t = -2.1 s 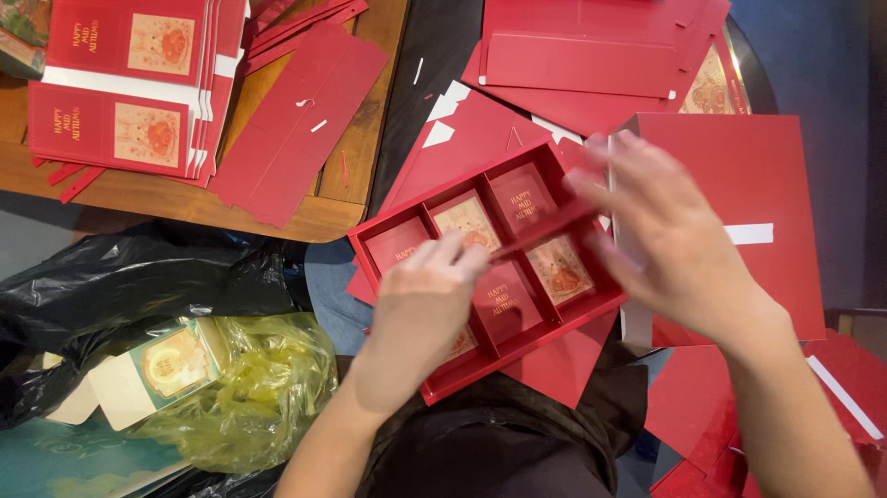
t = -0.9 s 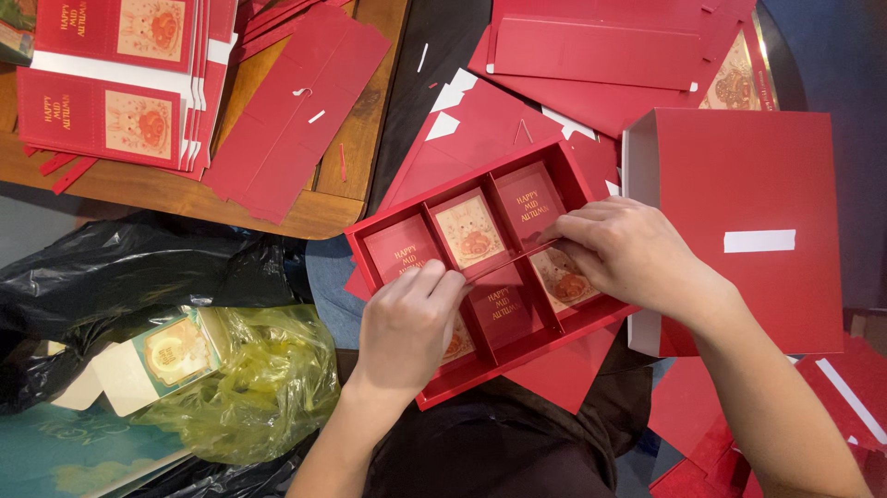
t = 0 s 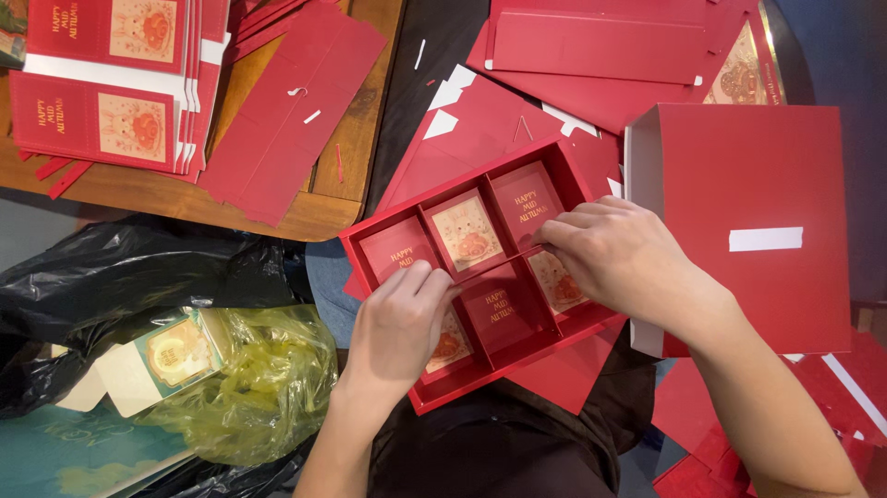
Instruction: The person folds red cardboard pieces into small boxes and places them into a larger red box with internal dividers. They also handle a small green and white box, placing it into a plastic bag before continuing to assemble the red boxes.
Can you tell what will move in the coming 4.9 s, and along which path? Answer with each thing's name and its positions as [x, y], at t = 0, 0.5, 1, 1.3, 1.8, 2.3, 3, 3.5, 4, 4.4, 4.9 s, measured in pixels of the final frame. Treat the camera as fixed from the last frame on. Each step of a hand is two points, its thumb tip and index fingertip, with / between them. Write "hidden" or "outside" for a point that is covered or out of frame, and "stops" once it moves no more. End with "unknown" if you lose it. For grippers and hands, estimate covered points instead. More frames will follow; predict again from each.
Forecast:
left hand: [453, 294]/[439, 292] [438, 294]/[439, 293] [453, 294]/[431, 292] [455, 296]/[432, 297] [440, 296]/[434, 296] [433, 316]/[443, 306] [439, 315]/[452, 289] [436, 319]/[460, 272] [444, 302]/[451, 277] [448, 311]/[458, 277] [441, 322]/[455, 279]
right hand: [566, 250]/[549, 235] [557, 249]/[543, 237] [555, 247]/[542, 235] [559, 246]/[542, 234] [560, 256]/[544, 241] [560, 260]/[535, 241] [567, 264]/[513, 237] [546, 261]/[498, 249] [545, 262]/[503, 254] [558, 262]/[503, 260] [545, 267]/[486, 251]

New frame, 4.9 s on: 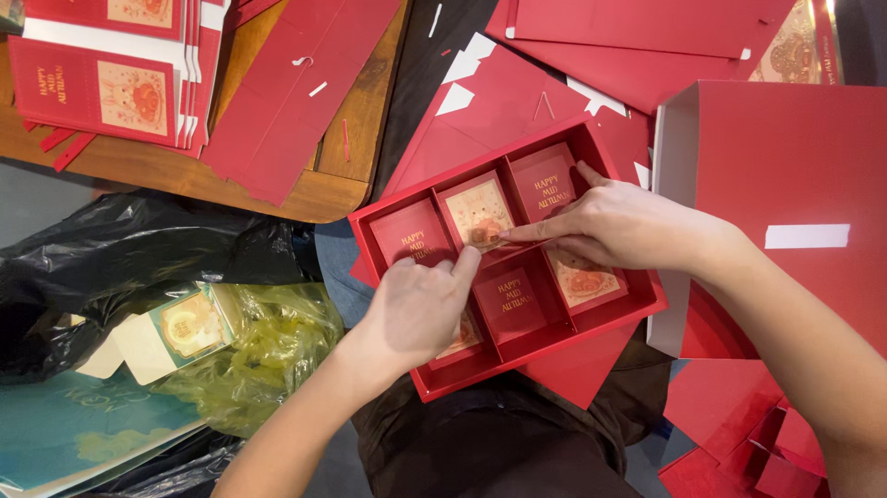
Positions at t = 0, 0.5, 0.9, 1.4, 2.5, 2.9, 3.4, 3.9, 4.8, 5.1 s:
red compartment box tray: [507, 256] [507, 256] [497, 257] [496, 256] [505, 258] [503, 256] [499, 257] [491, 260] [485, 265] [482, 265]
red cardboard divider insert: [507, 253] [505, 255] [501, 260] [499, 258] [506, 259] [502, 258] [498, 258] [493, 262] [489, 269] [486, 268]
left hand: [447, 304]/[463, 260] [452, 298]/[460, 256] [410, 306]/[399, 298] [402, 302]/[405, 296] [504, 267]/[503, 263] [496, 272]/[499, 268] [502, 266]/[502, 259] [495, 270]/[504, 249] [502, 269]/[500, 246] [493, 267]/[495, 267]
right hand: [557, 251]/[497, 232] [555, 258]/[520, 232] [548, 254]/[518, 232] [543, 253]/[510, 231] [560, 263]/[527, 181] [629, 230]/[604, 196] [582, 237]/[557, 205] [555, 247]/[532, 234] [561, 246]/[541, 235] [592, 247]/[570, 193]

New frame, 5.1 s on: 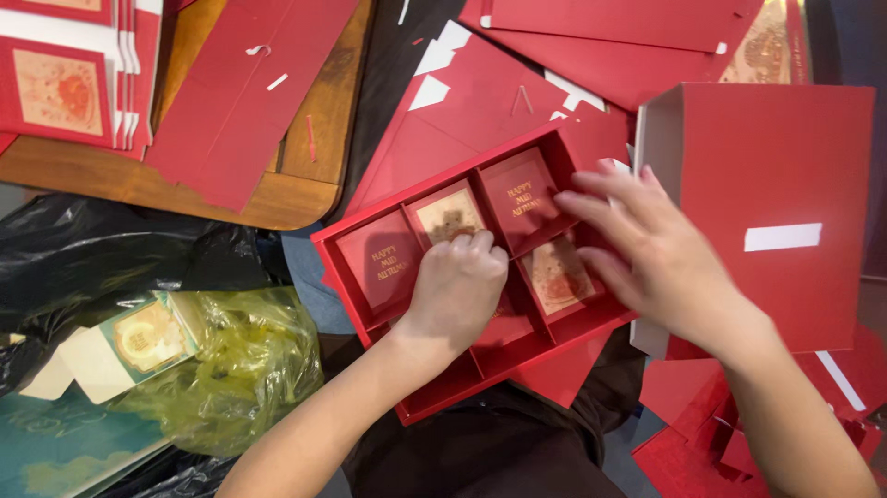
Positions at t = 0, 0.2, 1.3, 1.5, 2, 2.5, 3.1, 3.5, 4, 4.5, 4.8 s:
red compartment box tray: [475, 270] [476, 272] [483, 270] [482, 273] [486, 264] [497, 273] [508, 269] [507, 257] [505, 246] [501, 250] [506, 240]
red cardboard divider insert: [478, 271] [478, 272] [481, 270] [479, 273] [484, 265] [498, 277] [511, 272] [510, 259] [508, 252] [501, 261] [506, 249]
left hand: [486, 272]/[488, 271] [487, 269]/[485, 272] [563, 237]/[563, 244] [567, 236]/[564, 241] [580, 231]/[573, 232] [355, 316]/[352, 297] [411, 343]/[352, 277] [411, 338]/[354, 269] [413, 332]/[365, 271] [375, 308]/[363, 274] [395, 291]/[382, 283]
right hand: [588, 255]/[568, 200] [644, 253]/[648, 191] [623, 263]/[621, 216] [620, 262]/[622, 214] [622, 256]/[619, 210] [563, 296]/[552, 269] [419, 318]/[407, 304] [421, 308]/[407, 297] [417, 312]/[404, 294] [619, 222]/[648, 177] [619, 228]/[648, 177]

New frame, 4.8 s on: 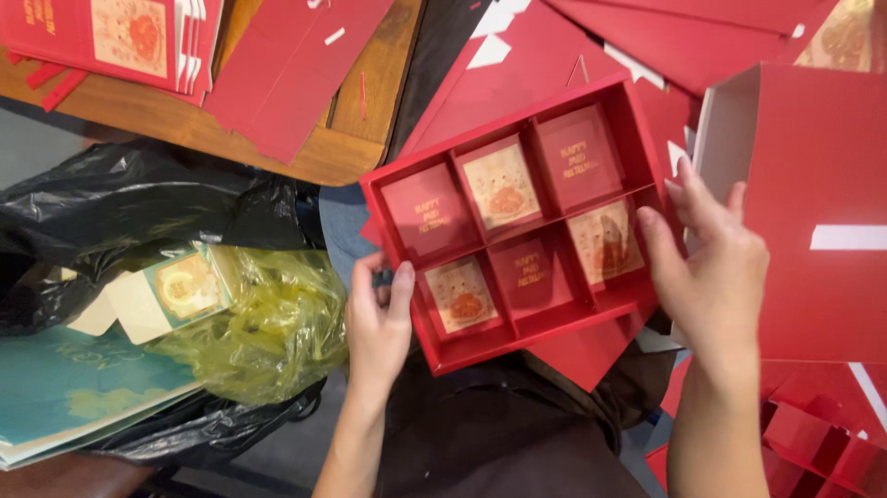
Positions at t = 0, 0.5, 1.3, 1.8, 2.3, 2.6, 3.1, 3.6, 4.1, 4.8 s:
red compartment box tray: [524, 224] [527, 235] [518, 159] [508, 172] [563, 154] [568, 139] [563, 133] [556, 138] [545, 146] [554, 157]
red box sleeve with white tape: [804, 219] [804, 219] [804, 219] [753, 228] [722, 250] [734, 251] [735, 248] [731, 250] [733, 245] [721, 251]
red cardboard divider insert: [524, 232] [539, 243] [523, 161] [520, 168] [580, 148] [585, 137] [576, 136] [566, 146] [552, 150] [567, 158]
left hand: [407, 271]/[394, 264] [390, 275]/[372, 250] [403, 242]/[402, 213] [447, 254]/[439, 226] [513, 240]/[480, 203] [509, 231]/[479, 204] [496, 222]/[469, 201] [498, 245]/[465, 221] [426, 272]/[362, 217] [629, 210]/[623, 101]
right hand: [646, 215]/[682, 161] [682, 248]/[713, 226] outside [852, 303]/[815, 283] [808, 341]/[775, 313] [810, 354]/[775, 321] [794, 356]/[768, 320] [793, 363]/[758, 328] [797, 354]/[776, 318] [800, 323]/[809, 294]

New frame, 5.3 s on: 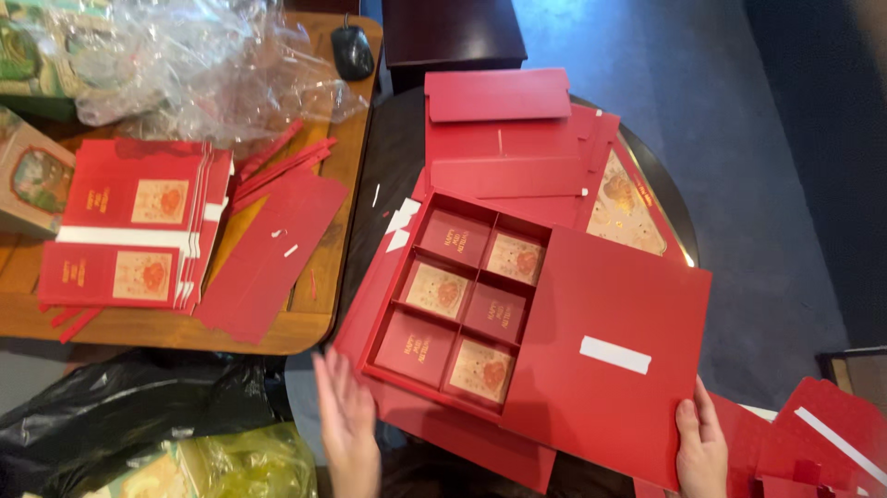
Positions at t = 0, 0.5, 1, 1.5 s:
red compartment box tray: [464, 302] [447, 264] [531, 322] [525, 335]
red box sleeve with white tape: [608, 353] [609, 350] [677, 387] [671, 380]
red cardboard divider insert: [467, 302] [461, 275] [545, 337] [545, 348]
left hand: [363, 393]/[315, 361] [423, 382]/[394, 352] [472, 337]/[464, 258] [476, 347]/[466, 275]
right hand: [686, 403]/[688, 376] [676, 423]/[679, 392] [748, 442]/[732, 400] [767, 425]/[722, 387]

